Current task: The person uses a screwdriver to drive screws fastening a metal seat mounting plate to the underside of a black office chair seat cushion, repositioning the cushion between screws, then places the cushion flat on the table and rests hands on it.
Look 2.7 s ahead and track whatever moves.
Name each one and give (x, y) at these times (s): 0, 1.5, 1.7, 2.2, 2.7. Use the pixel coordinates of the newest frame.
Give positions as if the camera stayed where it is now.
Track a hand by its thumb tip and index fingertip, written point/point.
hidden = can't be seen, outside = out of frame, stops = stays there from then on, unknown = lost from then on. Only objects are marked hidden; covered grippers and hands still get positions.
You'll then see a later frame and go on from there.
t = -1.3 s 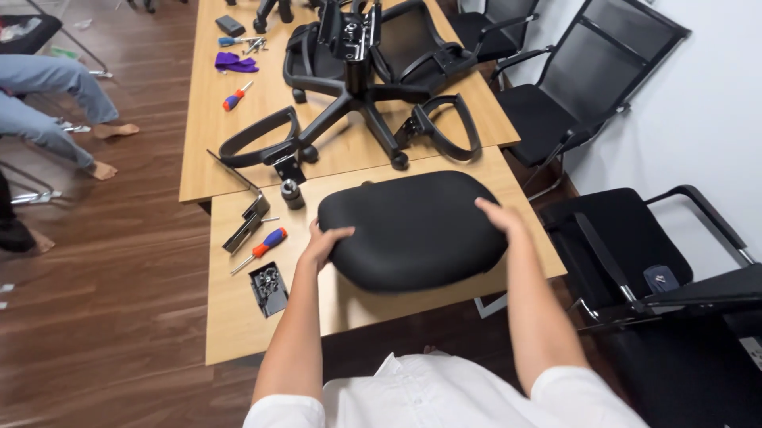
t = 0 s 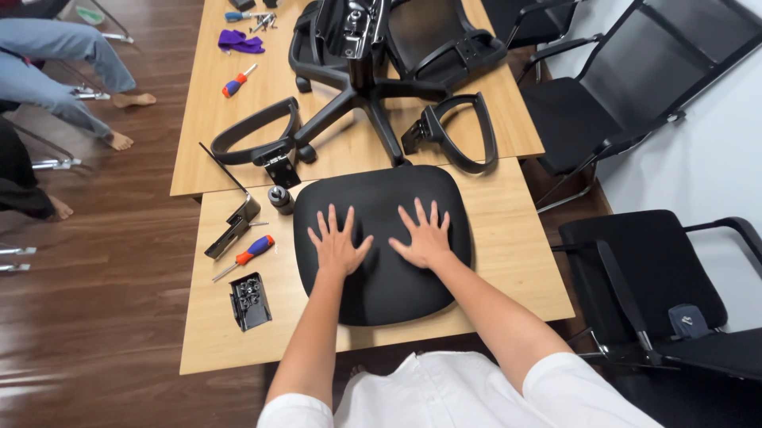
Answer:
left hand: (372, 238)/(350, 206) (372, 220)/(348, 186) (371, 219)/(348, 186) (372, 213)/(347, 181) (370, 210)/(345, 178)
right hand: (391, 243)/(401, 206) (383, 224)/(396, 184) (385, 223)/(399, 183) (389, 217)/(406, 177) (393, 214)/(410, 175)

